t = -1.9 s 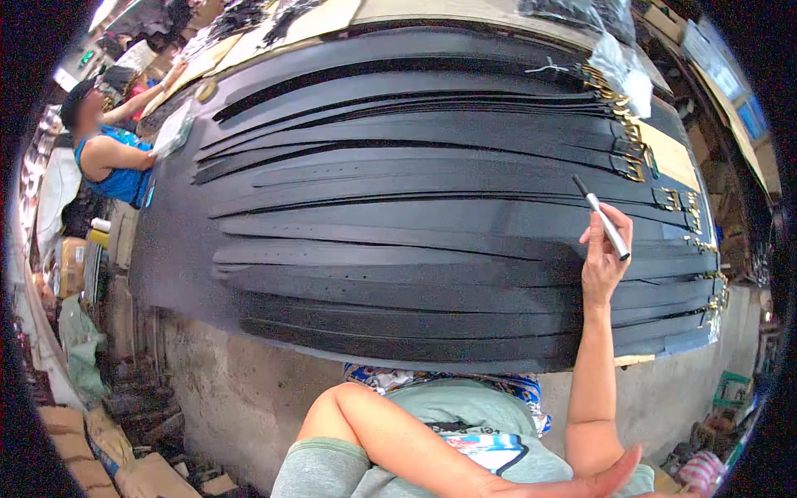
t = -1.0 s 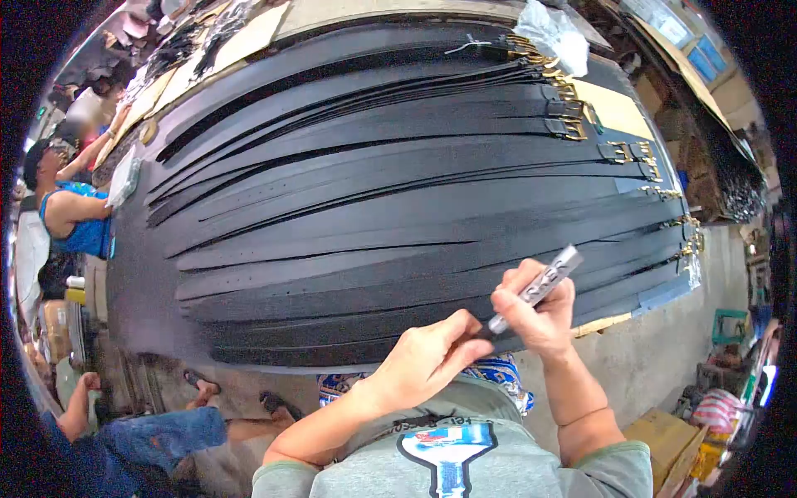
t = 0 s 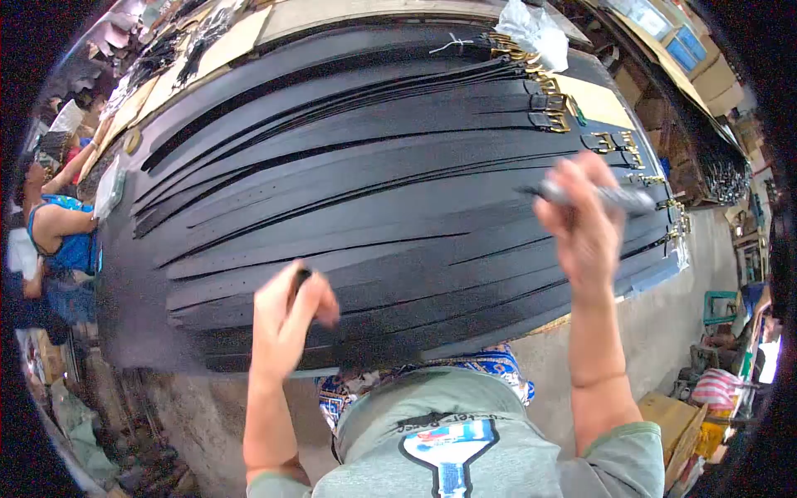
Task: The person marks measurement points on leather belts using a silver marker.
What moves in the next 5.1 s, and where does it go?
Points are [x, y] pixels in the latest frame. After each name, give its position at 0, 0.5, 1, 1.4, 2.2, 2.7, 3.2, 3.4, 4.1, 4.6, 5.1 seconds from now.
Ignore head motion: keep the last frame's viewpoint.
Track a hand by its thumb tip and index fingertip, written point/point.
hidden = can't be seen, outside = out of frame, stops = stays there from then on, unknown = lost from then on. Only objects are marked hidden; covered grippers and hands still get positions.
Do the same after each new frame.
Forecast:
silver marker pen: [598, 198] [424, 147] [421, 152] [422, 151] [409, 169] [415, 184] [435, 158] [439, 154] stops
black marker cap: [301, 278] [320, 206] [320, 205] [318, 205] [314, 202] [315, 202] [306, 191] stops
black leather belt with gold buckle: [374, 178] [374, 178] [374, 178] [374, 178] [374, 178] [425, 173] [358, 191] [360, 188] [369, 180] stops
left hand: [322, 279]/[325, 291] [326, 209]/[321, 189] [326, 207]/[322, 188] [325, 207]/[322, 188] [318, 202]/[317, 178] [317, 204]/[322, 177] [311, 204]/[322, 184] stops
right hand: [564, 166]/[567, 181] [394, 149]/[409, 161] [390, 157]/[406, 169] [389, 157]/[408, 167] [381, 167]/[397, 167] [389, 169]/[396, 151] [401, 151]/[404, 139] [404, 143]/[407, 137] stops

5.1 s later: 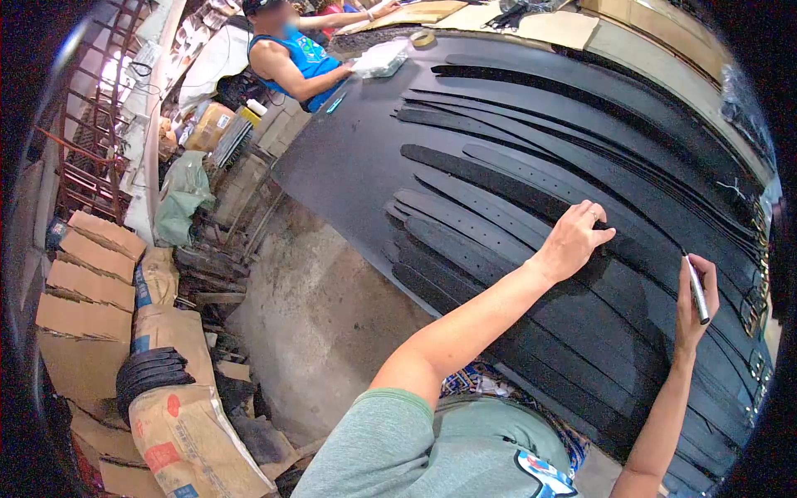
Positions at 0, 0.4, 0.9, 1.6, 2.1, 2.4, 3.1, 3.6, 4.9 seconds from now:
silver marker pen: [696, 290] [702, 286] [668, 267] [631, 247] [678, 294] [693, 300] [708, 367] [742, 362] hidden
black marker cap: [599, 225] [601, 226] [602, 240] [594, 236] [649, 292] [665, 315] [688, 358] [718, 358] hidden
black leather belt with gold buckle: [618, 244] [619, 244] [620, 248] [605, 239] [621, 252] [621, 248] [643, 261] [666, 270] [638, 394]
left hand: [597, 239]/[612, 234] [594, 241]/[610, 233] [607, 251]/[610, 232] [600, 247]/[605, 234] [606, 264]/[619, 239] [602, 253]/[613, 227] [601, 250]/[609, 229] [590, 255]/[609, 229] [486, 293]/[502, 245]
right hand: [688, 263]/[690, 259] [693, 261]/[698, 252] [644, 249]/[644, 257] [606, 237]/[612, 242] [655, 280]/[660, 293] [673, 292]/[674, 307] [716, 347]/[706, 350] [749, 342]/[747, 332] unknown

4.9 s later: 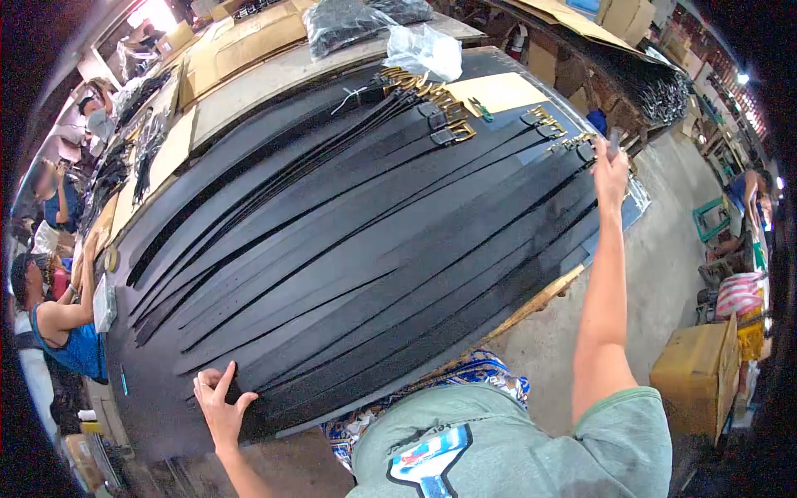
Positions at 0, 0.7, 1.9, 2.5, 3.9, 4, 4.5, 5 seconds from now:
silver marker pen: [611, 148] [500, 170] [494, 185] [493, 182] [494, 182] [495, 182] [441, 185] [323, 176]
black marker cap: hidden [463, 180] [462, 188] [465, 181] [459, 189] [459, 188] [396, 201] [297, 221]
black leather belt with gold buckle: [423, 303] [396, 292] stops
black leather belt with gold buckle: [342, 230] [327, 239] [376, 213] [385, 218] [352, 246] stops
black leather belt with gold buckle: [299, 204] [299, 204] [299, 204] [299, 204] [303, 210] [302, 208] [307, 215] [282, 219]
left hand: [258, 397]/[227, 365] [278, 298]/[270, 283] [322, 253]/[312, 233] [332, 266]/[324, 234] [289, 223]/[279, 207] [289, 224]/[280, 209] [296, 237]/[286, 212] [311, 222]/[309, 239]
right hand: [597, 139]/[595, 147] [475, 159]/[471, 173] [467, 177]/[468, 185] [467, 175]/[469, 186] [465, 176]/[466, 187] [465, 176]/[466, 186] [402, 192]/[408, 195] [294, 192]/[308, 201]

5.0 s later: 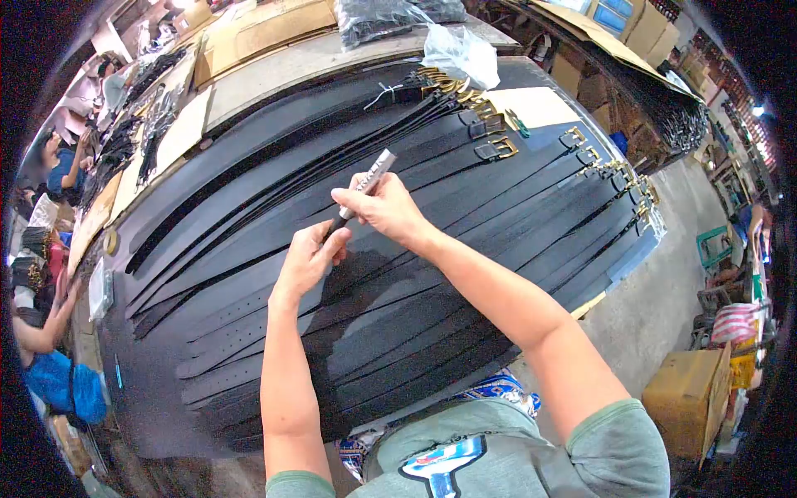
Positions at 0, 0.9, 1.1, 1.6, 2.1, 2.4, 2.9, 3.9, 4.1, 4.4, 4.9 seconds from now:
silver marker pen: [369, 182] [481, 139] [479, 140] [475, 141] [478, 138] [478, 139] [472, 141] [457, 148] stops
black leather belt with gold buckle: [318, 224] [354, 206] stops
left hand: [348, 230]/[343, 247] [329, 232]/[325, 216] stops
right hand: [335, 196]/[348, 207] [460, 141]/[468, 151] [458, 142]/[468, 152] [456, 144]/[467, 152] [457, 144]/[467, 151] [457, 144]/[466, 151] [451, 144]/[463, 153] [434, 152]/[448, 158] stops

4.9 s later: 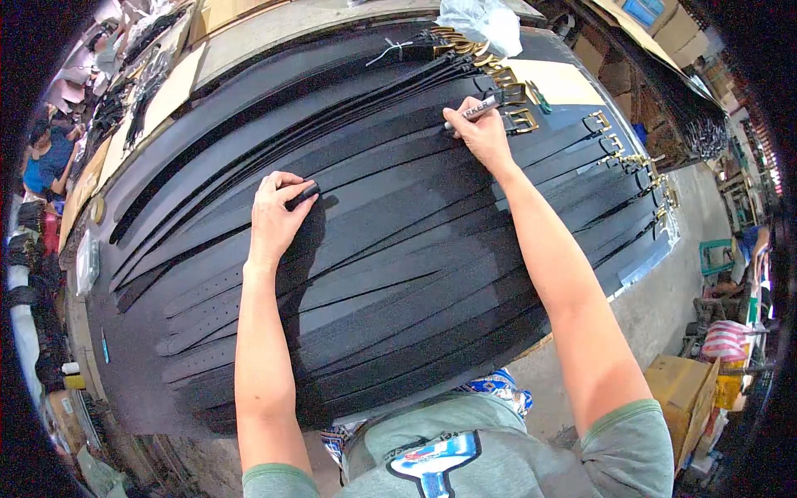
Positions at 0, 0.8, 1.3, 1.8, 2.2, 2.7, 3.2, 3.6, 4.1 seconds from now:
silver marker pen: [473, 112] [468, 113] [459, 120] [459, 119] [472, 110] [446, 128] [462, 116] [459, 120] [458, 123]
right hand: [444, 111]/[457, 124] [438, 117]/[452, 129] [431, 127]/[446, 137] [432, 128]/[447, 137] [441, 114]/[451, 124] [417, 136]/[432, 142] [436, 125]/[445, 135] [432, 130]/[445, 138] [433, 125]/[450, 132]

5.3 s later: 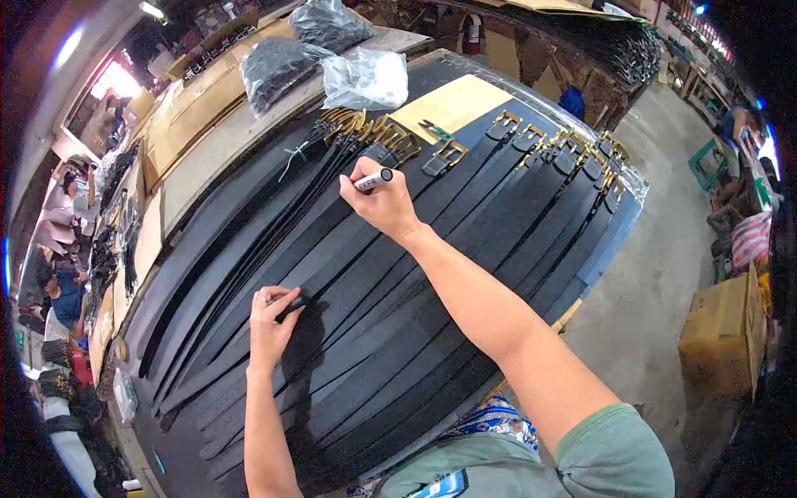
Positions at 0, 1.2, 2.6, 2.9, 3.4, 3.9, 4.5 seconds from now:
silver marker pen: [371, 182] [416, 155] [312, 250] [319, 252] [326, 242] [327, 241] [394, 202]
black marker cap: [291, 306] [325, 259] [239, 358] [231, 353] [238, 356] stops
black leather belt with gold buckle: [318, 279] [339, 261] [297, 300] stops
left hand: [297, 310]/[295, 289] [334, 264]/[324, 252] [247, 362]/[236, 347] [239, 358]/[234, 353] [244, 360]/[236, 347] stops
right hand: [342, 181]/[361, 187] [386, 142]/[394, 154] [286, 258]/[301, 256] [296, 261]/[309, 258] [305, 245]/[315, 247] [306, 242]/[314, 246] [371, 188]/[375, 199]

